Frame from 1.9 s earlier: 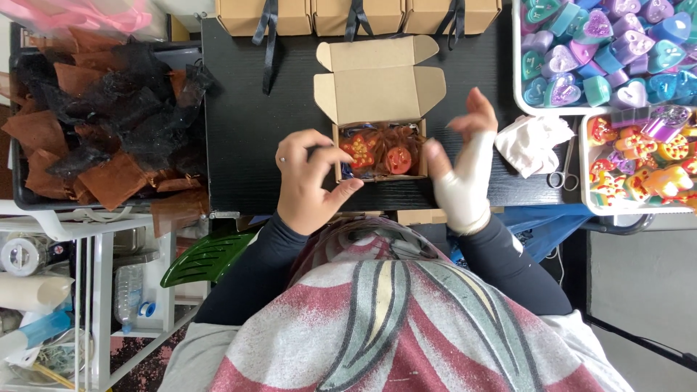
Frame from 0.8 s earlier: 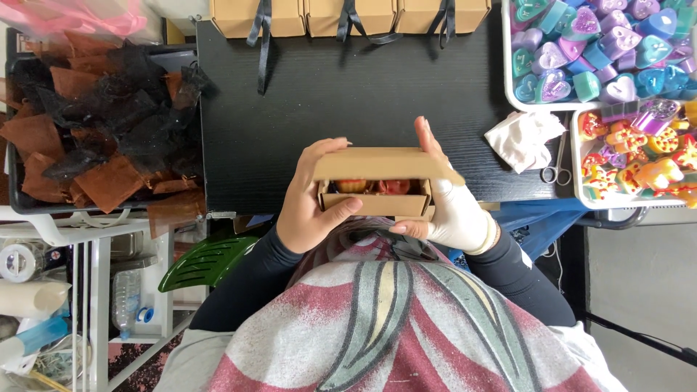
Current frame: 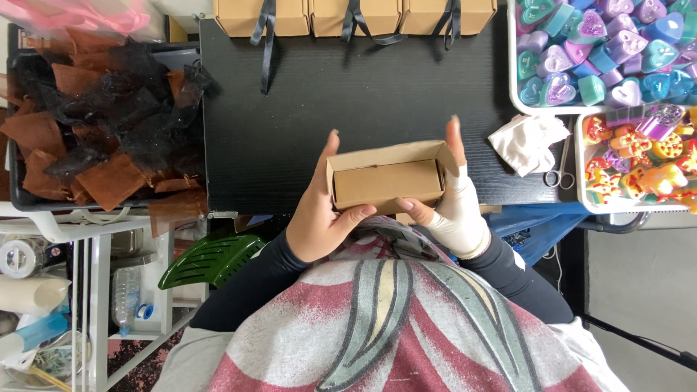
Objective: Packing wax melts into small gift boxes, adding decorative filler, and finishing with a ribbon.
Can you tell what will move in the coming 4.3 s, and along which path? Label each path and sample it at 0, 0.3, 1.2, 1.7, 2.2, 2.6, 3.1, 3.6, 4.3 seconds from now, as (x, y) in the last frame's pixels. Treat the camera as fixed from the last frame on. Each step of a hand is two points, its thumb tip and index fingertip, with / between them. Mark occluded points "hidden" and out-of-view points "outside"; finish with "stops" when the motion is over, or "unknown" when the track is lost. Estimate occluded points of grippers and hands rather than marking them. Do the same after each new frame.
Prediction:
small brown cardboard gift box: (388, 182) (382, 183) (395, 190) (420, 161) (439, 164) stops
left hand: (374, 211)/(339, 143) (364, 205)/(314, 130) (376, 235)/(360, 165) (402, 200)/(403, 127) (420, 198)/(426, 129) (421, 200)/(423, 130) (423, 200)/(424, 131) (419, 201)/(422, 132) (432, 209)/(412, 125)
right hand: (399, 204)/(447, 126) (403, 207)/(445, 124) (425, 212)/(453, 197) (509, 217)/(519, 223) (499, 215)/(521, 220) (485, 220)/(500, 223) (492, 235)/(502, 234) (499, 222)/(507, 223) (550, 253)/(560, 240)

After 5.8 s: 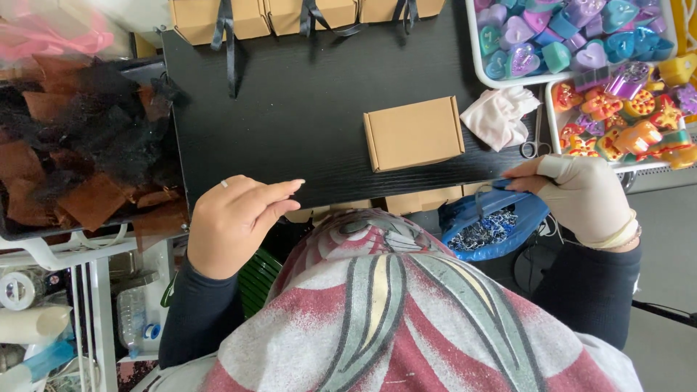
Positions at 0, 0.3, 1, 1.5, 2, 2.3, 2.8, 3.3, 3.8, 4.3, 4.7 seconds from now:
small brown cardboard gift box: (414, 134) (414, 134) (414, 134) (414, 134) (374, 138) (346, 167) (367, 222) (364, 221) (353, 165) stops
black satin ribbon: (403, 183) (411, 175) (421, 175) (352, 226) (355, 187) hidden hidden hidden (408, 167) (402, 163) (297, 165)
left hand: (294, 202)/(292, 178) (293, 194)/(280, 202) (294, 219)/(300, 217) (333, 224)/(357, 221) (357, 196)/(363, 172) (336, 181)/(344, 174) (336, 204)/(358, 176) (336, 207)/(353, 181) (332, 154)/(331, 139) (336, 146)/(284, 106) (276, 148)/(240, 71)
right hand: (520, 185)/(508, 172) (526, 151)/(540, 167) (549, 156)/(562, 167) (431, 173)/(435, 88) (373, 186)/(394, 94) (356, 230)/(373, 120) (403, 153)/(340, 153) (393, 213)/(356, 158) (424, 148)/(417, 99) (423, 145)/(412, 113) (431, 136)/(419, 113)

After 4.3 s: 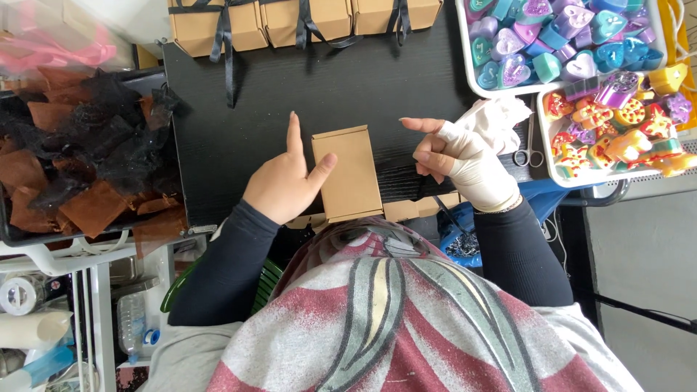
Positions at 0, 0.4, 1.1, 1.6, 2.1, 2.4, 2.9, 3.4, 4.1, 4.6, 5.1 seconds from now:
small brown cardboard gift box: (347, 174) (347, 174) (347, 174) (347, 174) (347, 174) (347, 174) (347, 174) (371, 165) (363, 176) (373, 174) (382, 172)
black satin ribbon: (399, 172) (296, 174) (418, 159) (420, 160) (422, 160) (425, 162) (430, 163) (404, 192) (391, 153) (372, 189) (385, 174)
left hand: (335, 155)/(283, 116) (275, 158)/(241, 83) (433, 167)/(454, 89) (380, 243)/(395, 128) (390, 229)/(405, 149) (390, 227)/(407, 150) (394, 222)/(404, 152) (406, 199)/(402, 144) (385, 166)/(388, 119) (377, 160)/(369, 109) (366, 168)/(364, 125)
right hand: (419, 155)/(408, 123) (427, 146)/(416, 123) (392, 175)/(388, 160) (439, 146)/(424, 139) (450, 138)/(437, 133) (469, 134)/(456, 134) (479, 139)/(486, 109) (434, 205)/(432, 111) (399, 125)/(397, 110) (381, 148)/(373, 108) (391, 166)/(405, 154)

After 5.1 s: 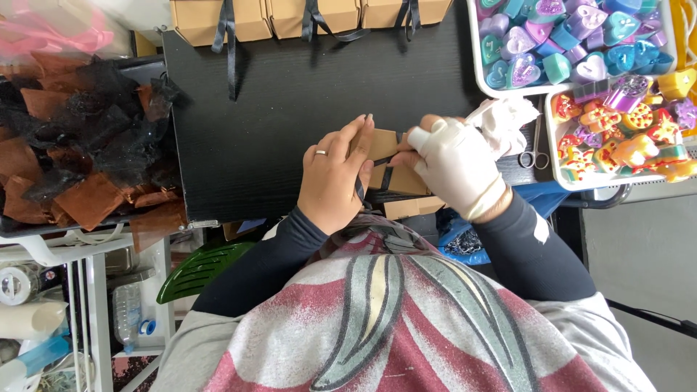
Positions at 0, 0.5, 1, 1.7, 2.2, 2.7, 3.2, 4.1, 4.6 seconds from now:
small brown cardboard gift box: (392, 163) (402, 163) (413, 175) (419, 186) (408, 195) (401, 195) (392, 200) (418, 194) (381, 200)
black satin ribbon: (388, 169) (394, 169) (399, 186) (420, 196) (417, 203) (414, 204) (406, 207) (436, 196) (388, 204)
left hand: (369, 163)/(368, 120) (372, 159)/(371, 119) (380, 171)/(385, 133) (343, 183)/(359, 162) (309, 218)/(325, 221) (342, 202)/(342, 191) (348, 229)/(343, 225) (354, 201)/(368, 207) (339, 192)/(363, 187)
right hand: (395, 161)/(409, 149) (415, 175)/(436, 176) (436, 198)/(438, 212) (464, 192)/(476, 217) (464, 190)/(479, 216) (456, 189)/(466, 214) (450, 193)/(464, 218) (485, 178)/(489, 195) (445, 197)/(444, 209)

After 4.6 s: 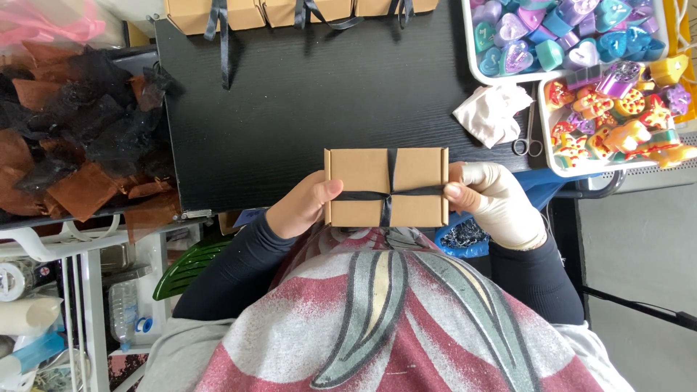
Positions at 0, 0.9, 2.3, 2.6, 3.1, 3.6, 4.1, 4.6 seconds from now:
small brown cardboard gift box: (387, 187) (373, 204) (369, 152) (374, 153) (375, 153) (384, 159) (385, 158) (393, 159)
black satin ribbon: (389, 196) (378, 210) (377, 145) (378, 149) (406, 161) (361, 138) (385, 156) (393, 153)
left hand: (340, 184)/(362, 180) (320, 166)/(373, 179) (362, 151)/(332, 115) (372, 156)/(347, 132) (398, 163)/(394, 158) (213, 60)/(213, 65) (281, 98)/(274, 75) (398, 169)/(383, 153)
right hand: (447, 189)/(445, 201) (442, 226)/(438, 233) (408, 148)/(414, 172) (414, 142)/(404, 165) (415, 147)/(405, 170) (431, 140)/(420, 170) (433, 141)/(425, 171) (437, 148)/(423, 175)

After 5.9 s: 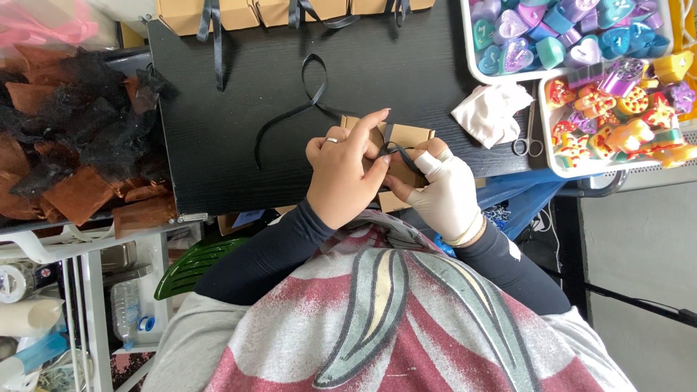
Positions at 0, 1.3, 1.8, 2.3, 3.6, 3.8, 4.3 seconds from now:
left hand: (385, 160)/(387, 115) (382, 145)/(411, 122) (383, 182)/(347, 140) (283, 187)/(281, 150) (374, 162)/(353, 165) (373, 157)/(356, 173) (379, 167)/(352, 179)
right hand: (389, 180)/(401, 157) (434, 207)/(433, 212) (421, 179)/(409, 193) (466, 143)/(439, 163) (403, 187)/(395, 156) (407, 187)/(397, 159) (414, 178)/(404, 151)

